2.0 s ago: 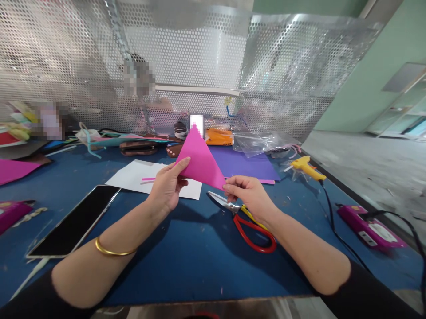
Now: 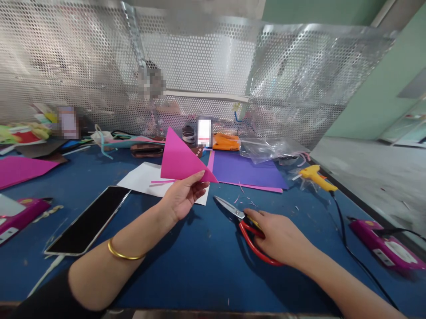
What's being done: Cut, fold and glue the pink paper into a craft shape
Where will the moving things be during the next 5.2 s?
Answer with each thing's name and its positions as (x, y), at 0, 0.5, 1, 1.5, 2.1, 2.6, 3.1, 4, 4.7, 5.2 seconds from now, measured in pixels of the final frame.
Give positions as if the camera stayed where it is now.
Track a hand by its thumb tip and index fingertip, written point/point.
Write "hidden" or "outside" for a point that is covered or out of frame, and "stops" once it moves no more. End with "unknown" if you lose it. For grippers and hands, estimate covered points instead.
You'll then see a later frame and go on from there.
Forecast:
folded pink paper triangle: (181, 161) (186, 165) (192, 168) (185, 165) (172, 158) (172, 157) (171, 157) (171, 159) (173, 158) (178, 161)
scissors with red and yellow handles: (247, 224) (236, 185) (240, 189) (240, 187) (241, 196) (241, 197) (240, 197) stops
left hand: (203, 171)/(202, 173) (212, 178)/(209, 179) (224, 189)/(220, 189) (218, 182)/(217, 184) (209, 174)/(208, 175) (210, 173)/(209, 176) (207, 173)/(206, 175) (209, 175)/(206, 177) (208, 174)/(207, 175) (197, 167)/(193, 167)
right hand: (263, 234)/(245, 214) (221, 188)/(229, 177) (223, 192)/(231, 180) (227, 194)/(230, 179) (234, 205)/(232, 186) (236, 207)/(232, 186) (235, 210)/(231, 186) (233, 208)/(227, 190) (233, 205)/(229, 196) (231, 207)/(228, 193)

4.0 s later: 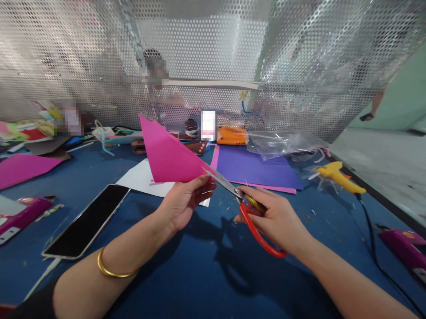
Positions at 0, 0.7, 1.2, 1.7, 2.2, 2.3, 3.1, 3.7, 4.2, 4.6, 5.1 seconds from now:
folded pink paper triangle: (167, 158) (169, 157) (176, 159) (179, 161) (181, 163) (181, 163) (188, 166) (187, 166) (193, 169) (194, 171) (200, 167)
left hand: (211, 175)/(208, 177) (210, 174)/(209, 175) (197, 166)/(193, 166) (203, 170)/(199, 169) (202, 172)/(200, 171) (202, 172)/(200, 171) (208, 177)/(205, 177) (209, 177)/(204, 176) (214, 181)/(208, 179) (216, 182)/(210, 180) (207, 171)/(205, 174)
right hand: (238, 213)/(231, 192) (238, 210)/(233, 199) (235, 212)/(233, 195) (233, 215)/(233, 197) (233, 215)/(230, 205) (234, 215)/(230, 205) (228, 215)/(231, 201) (228, 215)/(229, 209) (226, 215)/(230, 203) (227, 215)/(228, 208) (233, 209)/(235, 209)

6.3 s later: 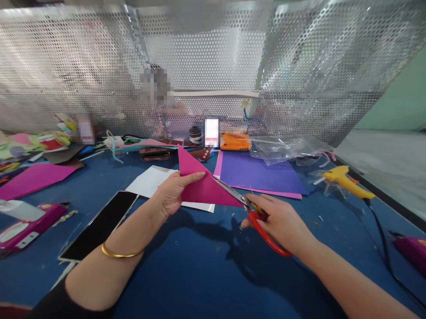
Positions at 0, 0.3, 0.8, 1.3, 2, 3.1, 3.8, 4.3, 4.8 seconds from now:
folded pink paper triangle: (201, 183) (202, 184) (203, 187) (203, 187) (205, 189) (207, 192) (208, 193) stops
scissors with red and yellow handles: (252, 211) (252, 212) (249, 215) (247, 215) (250, 215) (247, 217) stops
left hand: (206, 172)/(202, 172) (207, 173)/(203, 172) (211, 177)/(207, 177) (210, 178)/(206, 177) (210, 177)/(206, 177) (214, 181)/(210, 179) stops
right hand: (241, 219)/(240, 201) (240, 221)/(240, 202) (238, 217)/(238, 208) (238, 219)/(237, 212) (238, 221)/(236, 213) (236, 221)/(235, 208) (239, 219)/(236, 216) (239, 223)/(237, 208) (245, 220)/(236, 212)

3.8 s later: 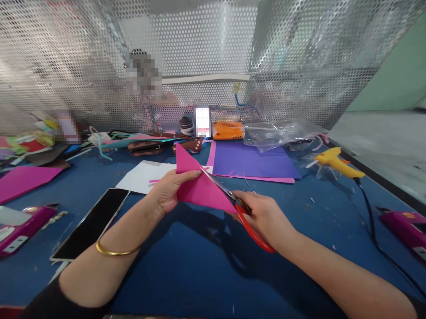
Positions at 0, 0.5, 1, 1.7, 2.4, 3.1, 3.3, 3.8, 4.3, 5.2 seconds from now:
folded pink paper triangle: (198, 184) (200, 185) (201, 186) (201, 186) (204, 190) (202, 191) (203, 192) (203, 195) (207, 195) (207, 195)
right hand: (231, 208)/(228, 205) (231, 211)/(229, 197) (237, 208)/(228, 200) (238, 206)/(231, 201) (236, 205)/(229, 200) (240, 205)/(230, 198) (239, 206)/(229, 196) (237, 209)/(228, 201) stops

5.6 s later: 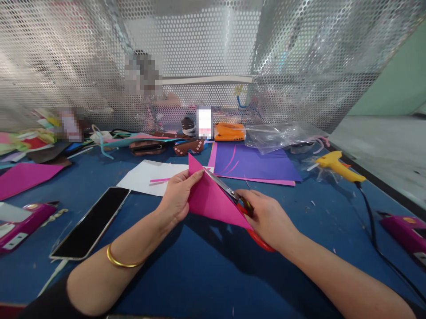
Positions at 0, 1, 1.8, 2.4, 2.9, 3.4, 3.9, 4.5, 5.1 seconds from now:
folded pink paper triangle: (210, 198) (215, 204) (214, 196) (209, 192) (219, 208) (209, 202) (209, 177) (186, 162) (188, 161)
scissors with red and yellow handles: (240, 204) (239, 204) (254, 185) (257, 206) (254, 223) stops
left hand: (207, 170)/(205, 172) (213, 176)/(210, 177) (204, 169)/(204, 174) (206, 170)/(201, 170) (217, 176)/(213, 181) (200, 167)/(199, 172) (209, 173)/(205, 178) (188, 161)/(187, 165) (189, 161)/(188, 165)
right hand: (237, 209)/(232, 198) (238, 209)/(231, 200) (247, 187)/(250, 179) (256, 188)/(252, 191) (232, 202)/(240, 217) (235, 203)/(243, 217) (245, 186)/(249, 200) (223, 204)/(226, 195) (250, 185)/(252, 179)

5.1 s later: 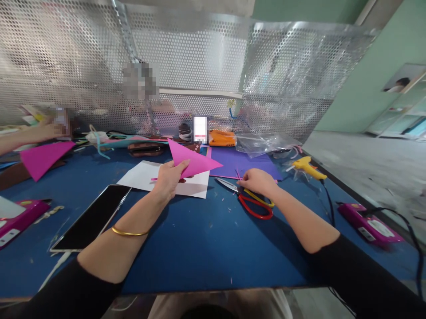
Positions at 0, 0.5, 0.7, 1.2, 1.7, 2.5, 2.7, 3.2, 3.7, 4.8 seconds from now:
folded pink paper triangle: (190, 160) (193, 161) (195, 163) (205, 169) (209, 169) (216, 187) (218, 188) (220, 199) (220, 205) (216, 218)
thin pink paper trimmings: (238, 175) (236, 168) (245, 137) hidden hidden hidden hidden hidden hidden hidden
left hand: (192, 160)/(190, 164) (195, 160)/(191, 165) (195, 161)/(192, 166) (208, 167)/(205, 173) (209, 172)/(211, 176) (216, 181)/(216, 182) (213, 173)/(210, 182) (217, 182)/(211, 192) (220, 183)/(211, 194) (200, 191)/(192, 196)
right hand: (242, 184)/(243, 179) (239, 168)/(240, 165) (249, 137)/(252, 134) (229, 171)/(226, 168) (231, 182)/(233, 183) (228, 183)/(226, 189) (225, 193)/(223, 193) (239, 167)/(239, 175) (238, 170)/(235, 172) (242, 194)/(246, 195)

